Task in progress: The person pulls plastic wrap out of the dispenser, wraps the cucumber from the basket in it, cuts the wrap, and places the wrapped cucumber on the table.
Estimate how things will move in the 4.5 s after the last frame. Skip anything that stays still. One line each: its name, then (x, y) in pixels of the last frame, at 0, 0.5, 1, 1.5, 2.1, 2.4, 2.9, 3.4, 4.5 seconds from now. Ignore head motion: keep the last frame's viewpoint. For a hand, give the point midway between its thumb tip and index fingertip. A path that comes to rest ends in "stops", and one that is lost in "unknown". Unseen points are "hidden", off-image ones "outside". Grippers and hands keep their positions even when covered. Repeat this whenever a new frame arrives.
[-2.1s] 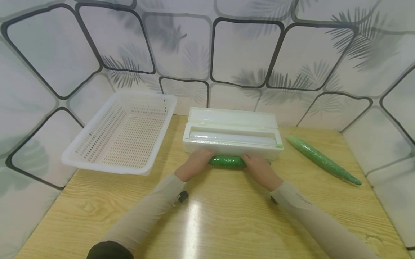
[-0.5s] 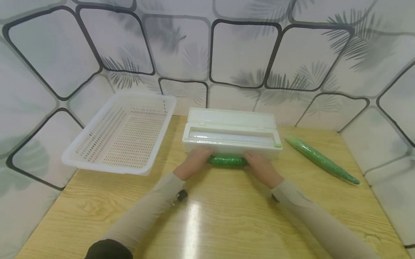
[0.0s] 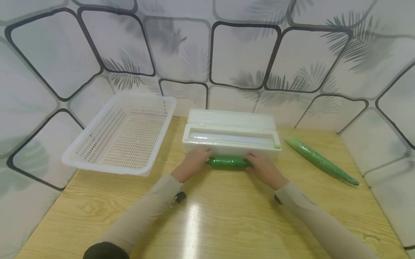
small green cutter slider: (278, 146) (278, 146) (278, 146) (277, 146) (276, 146) (276, 146) (275, 146) (273, 145) (258, 145)
left hand: (213, 162) (213, 162) (226, 156) (269, 144) (278, 146) (275, 145) (272, 143) (270, 143) (255, 145)
right hand: (244, 163) (248, 166) (274, 146) (267, 147) stops

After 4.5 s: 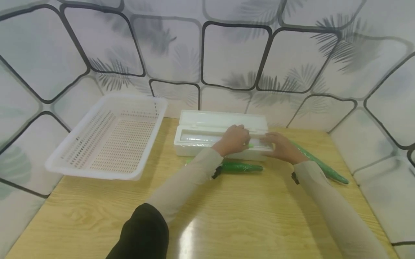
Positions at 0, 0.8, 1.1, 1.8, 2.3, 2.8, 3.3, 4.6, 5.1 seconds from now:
left hand: (248, 146) (252, 145) (250, 146) (229, 144) (228, 144) (226, 144) (214, 143) (196, 142) (185, 142)
right hand: (261, 147) (253, 146) (256, 146) stops

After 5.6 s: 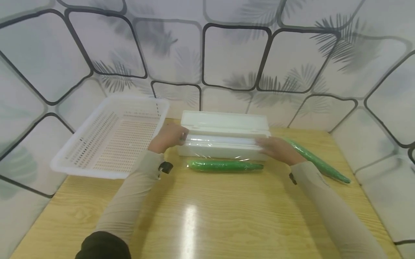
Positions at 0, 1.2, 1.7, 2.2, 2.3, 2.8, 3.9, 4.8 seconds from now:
green cucumber in plastic wrap: (225, 166) (228, 172) (228, 179) stops
left hand: (183, 141) (220, 169) (216, 179) stops
right hand: (258, 146) (257, 148) (258, 146) (259, 164) (257, 172) (255, 178) stops

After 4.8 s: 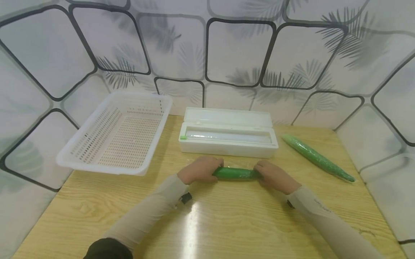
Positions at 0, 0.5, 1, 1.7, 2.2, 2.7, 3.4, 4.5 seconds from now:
left hand: (219, 174) (218, 173) (217, 174) (215, 172) (213, 169) (212, 169) (210, 166) (208, 171)

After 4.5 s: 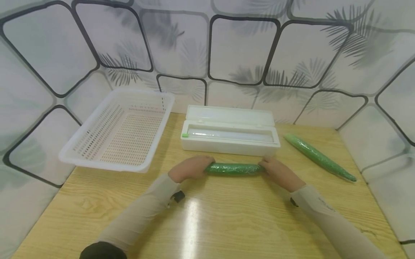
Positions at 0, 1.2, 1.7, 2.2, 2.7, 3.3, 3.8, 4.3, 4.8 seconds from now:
left hand: (210, 169) (207, 163) (196, 160) (199, 166) (203, 164) (204, 167) (204, 166) (204, 168) (205, 164)
right hand: (261, 168) (252, 169) stops

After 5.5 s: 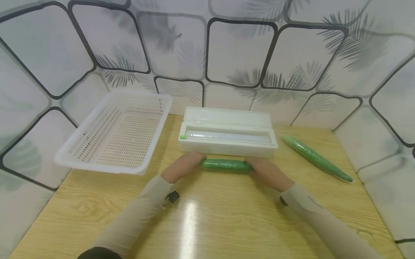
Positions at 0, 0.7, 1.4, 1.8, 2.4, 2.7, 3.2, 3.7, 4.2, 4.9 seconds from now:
left hand: (204, 163) (205, 165) (205, 163) (205, 162) (207, 163) (207, 166) (202, 166) (193, 164) (197, 163) (199, 163)

